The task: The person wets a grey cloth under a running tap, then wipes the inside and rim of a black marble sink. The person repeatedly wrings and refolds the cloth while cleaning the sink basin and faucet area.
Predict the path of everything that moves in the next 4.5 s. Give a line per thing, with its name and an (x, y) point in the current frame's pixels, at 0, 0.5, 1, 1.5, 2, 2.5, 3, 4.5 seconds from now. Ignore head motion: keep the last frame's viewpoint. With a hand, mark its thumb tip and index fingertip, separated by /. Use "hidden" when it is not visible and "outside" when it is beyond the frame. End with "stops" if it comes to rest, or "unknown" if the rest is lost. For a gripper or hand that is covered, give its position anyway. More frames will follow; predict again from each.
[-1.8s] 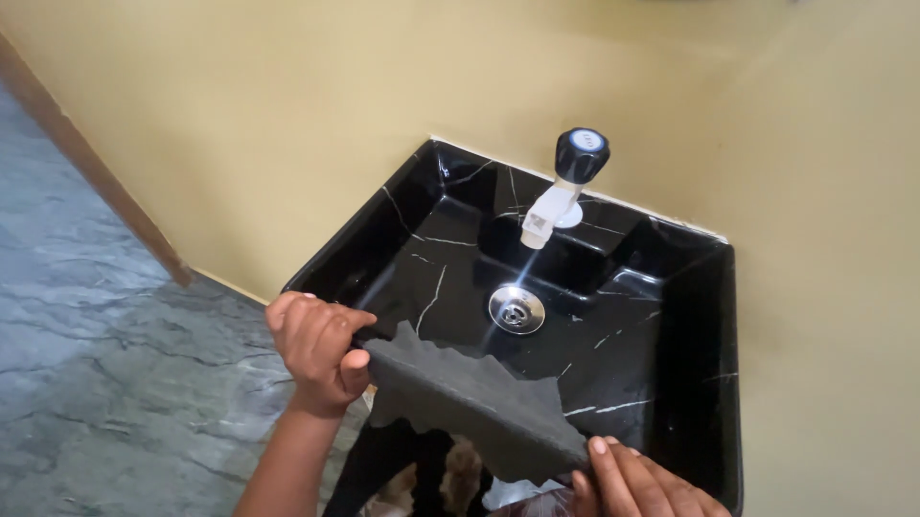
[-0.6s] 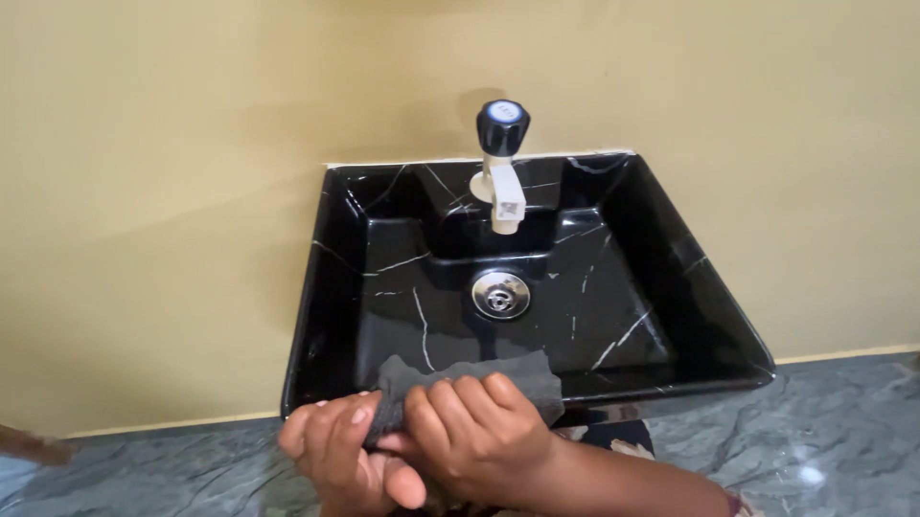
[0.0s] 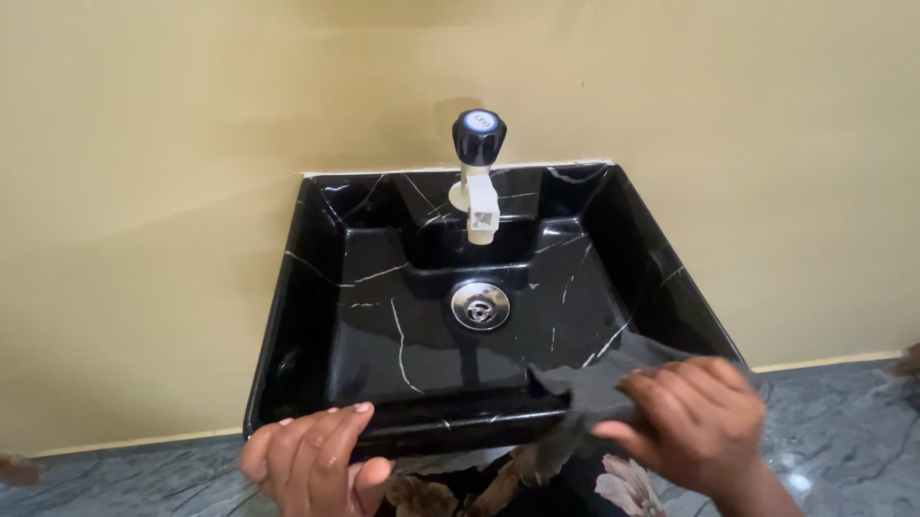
grey cloth: (625, 385) (688, 335) (629, 214) (659, 262) (705, 356) (659, 364) (565, 368) (413, 255)
left hand: (384, 462)/(361, 410) (381, 441)/(363, 417) (379, 446)/(367, 427) (380, 427)/(368, 409) (374, 429)/(364, 415) (371, 430)/(362, 416) stops
right hand: (592, 426)/(631, 383) (729, 301)/(693, 335) (650, 186)/(628, 186) (706, 233)/(671, 263) (765, 346)/(723, 374) (676, 385)/(675, 379) (551, 389)/(508, 374) (427, 253)/(384, 215)

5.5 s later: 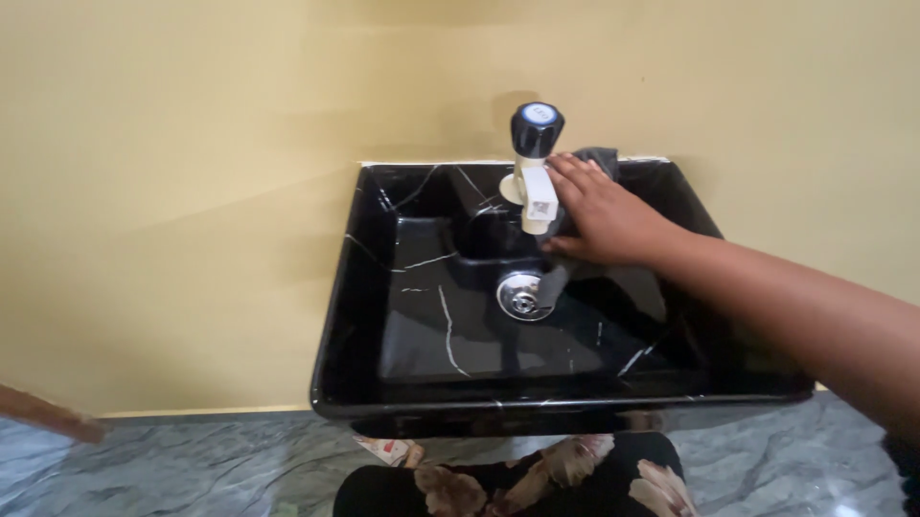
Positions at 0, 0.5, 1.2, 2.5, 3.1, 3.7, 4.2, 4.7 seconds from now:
grey cloth: (572, 230) (563, 252) (463, 242) (604, 269) (539, 317) (409, 275) (464, 315) (613, 306)
right hand: (549, 250)/(548, 166) (557, 239)/(548, 179) (482, 253)/(440, 216) (574, 306)/(589, 238) (525, 370)/(522, 285) (404, 320)/(385, 253) (460, 385)/(428, 347) (598, 358)/(583, 285)

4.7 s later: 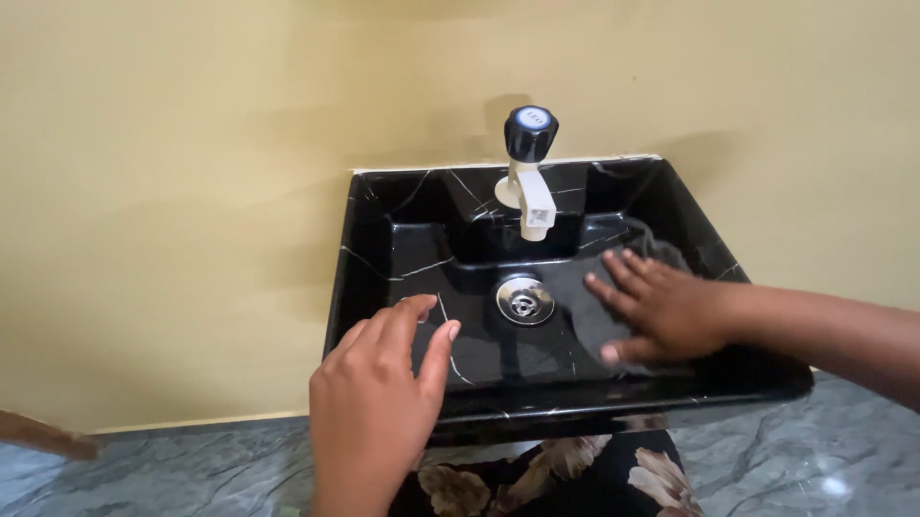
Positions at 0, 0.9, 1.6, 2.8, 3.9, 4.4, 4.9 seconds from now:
grey cloth: (621, 302) (594, 407) (488, 391) (736, 301) (749, 321) (744, 375) (627, 410)
left hand: (450, 324)/(423, 307) (445, 354)/(424, 378) (448, 377)/(432, 361) (441, 389)/(427, 374) (450, 397)/(433, 383) (448, 384)/(434, 383) (544, 439)/(535, 382)
right hand: (609, 355)/(589, 280) (612, 448)/(591, 375) (454, 438)/(455, 390) (775, 286)/(735, 299) (796, 332)/(760, 338) (712, 407)/(762, 358) (527, 491)/(535, 423)

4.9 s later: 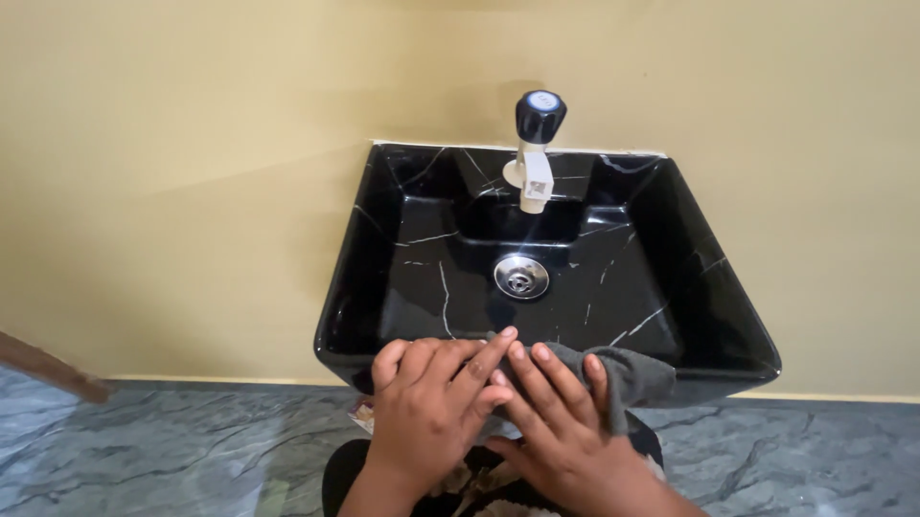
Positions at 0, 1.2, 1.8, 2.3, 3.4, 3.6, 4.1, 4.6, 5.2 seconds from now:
grey cloth: (592, 376) (576, 373) (560, 371) (407, 351) (350, 227) (359, 206) (358, 209) (340, 295) (358, 340)
left hand: (506, 384)/(505, 333) (609, 389)/(588, 359) (620, 388)/(578, 352) (441, 359)/(408, 340) (335, 154)/(353, 208) (340, 133)/(356, 185) (332, 138)/(353, 185) (296, 228)/(327, 279) (314, 323)/(338, 347)
right hand: (492, 444)/(504, 378) (681, 391)/(701, 336) (709, 392)/(710, 356) (619, 379)/(632, 363) (608, 446)/(600, 419) (601, 436)/(597, 406) (564, 377)/(582, 356) stops

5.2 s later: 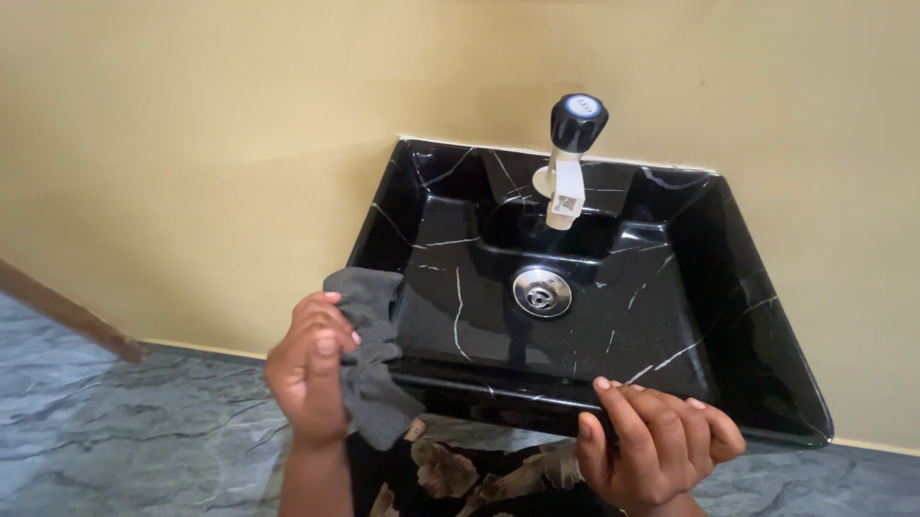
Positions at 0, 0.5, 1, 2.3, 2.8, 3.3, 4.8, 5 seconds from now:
grey cloth: (368, 352) (395, 360) (489, 404) (515, 396) (671, 418) (760, 435) (743, 265) (732, 243)
left hand: (323, 332)/(347, 356) (470, 396)/(469, 373) (572, 445)/(593, 401) (397, 378)/(390, 361) (412, 364)/(389, 369) (511, 391)/(499, 382) (571, 427)/(543, 391) (572, 425)/(547, 387)
right hand: (588, 409)/(605, 387) (585, 425)/(607, 386) (616, 424)/(621, 394) (415, 386)/(418, 350) (651, 415)/(683, 399) (663, 433)/(678, 414) (790, 227)/(742, 256) (782, 201)/(736, 220)

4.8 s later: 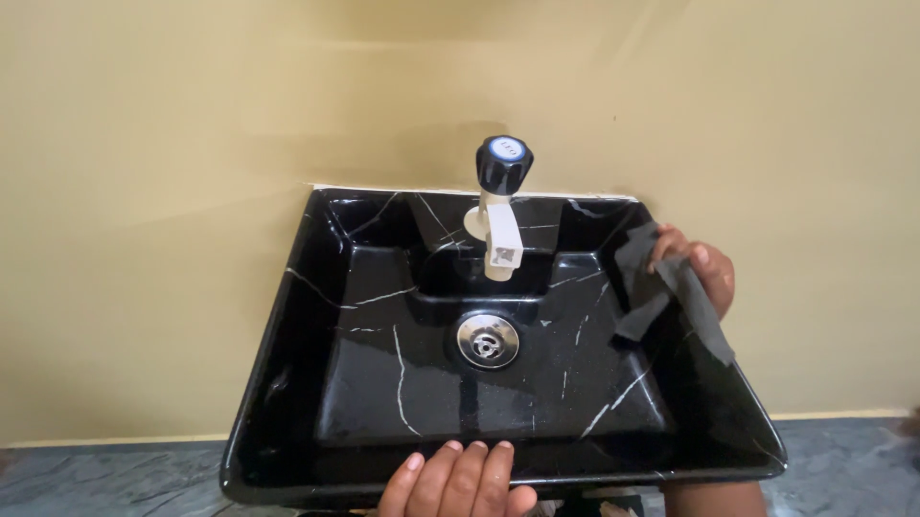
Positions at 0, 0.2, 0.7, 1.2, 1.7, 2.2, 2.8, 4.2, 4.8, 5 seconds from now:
grey cloth: (667, 287) (654, 266) (695, 331) (741, 434) (724, 444) (636, 510) (640, 491) (544, 513) (542, 510) (535, 478)
left hand: (530, 490)/(496, 449) (531, 490)/(500, 446) (531, 492)/(504, 443) (532, 499)/(504, 447) (522, 511)/(501, 446) outside/(493, 494) (526, 510)/(507, 469) (442, 516)/(428, 465) outside/(511, 477) (641, 496)/(576, 462)
right hand: (703, 249)/(664, 278) (692, 225)/(655, 243) (749, 306)/(705, 321) (811, 411)/(753, 427) (644, 480)/(655, 453) (483, 502)/(497, 460) (531, 505)/(546, 468) (650, 460)/(656, 458) (686, 442)/(667, 429) (683, 502)/(654, 430)

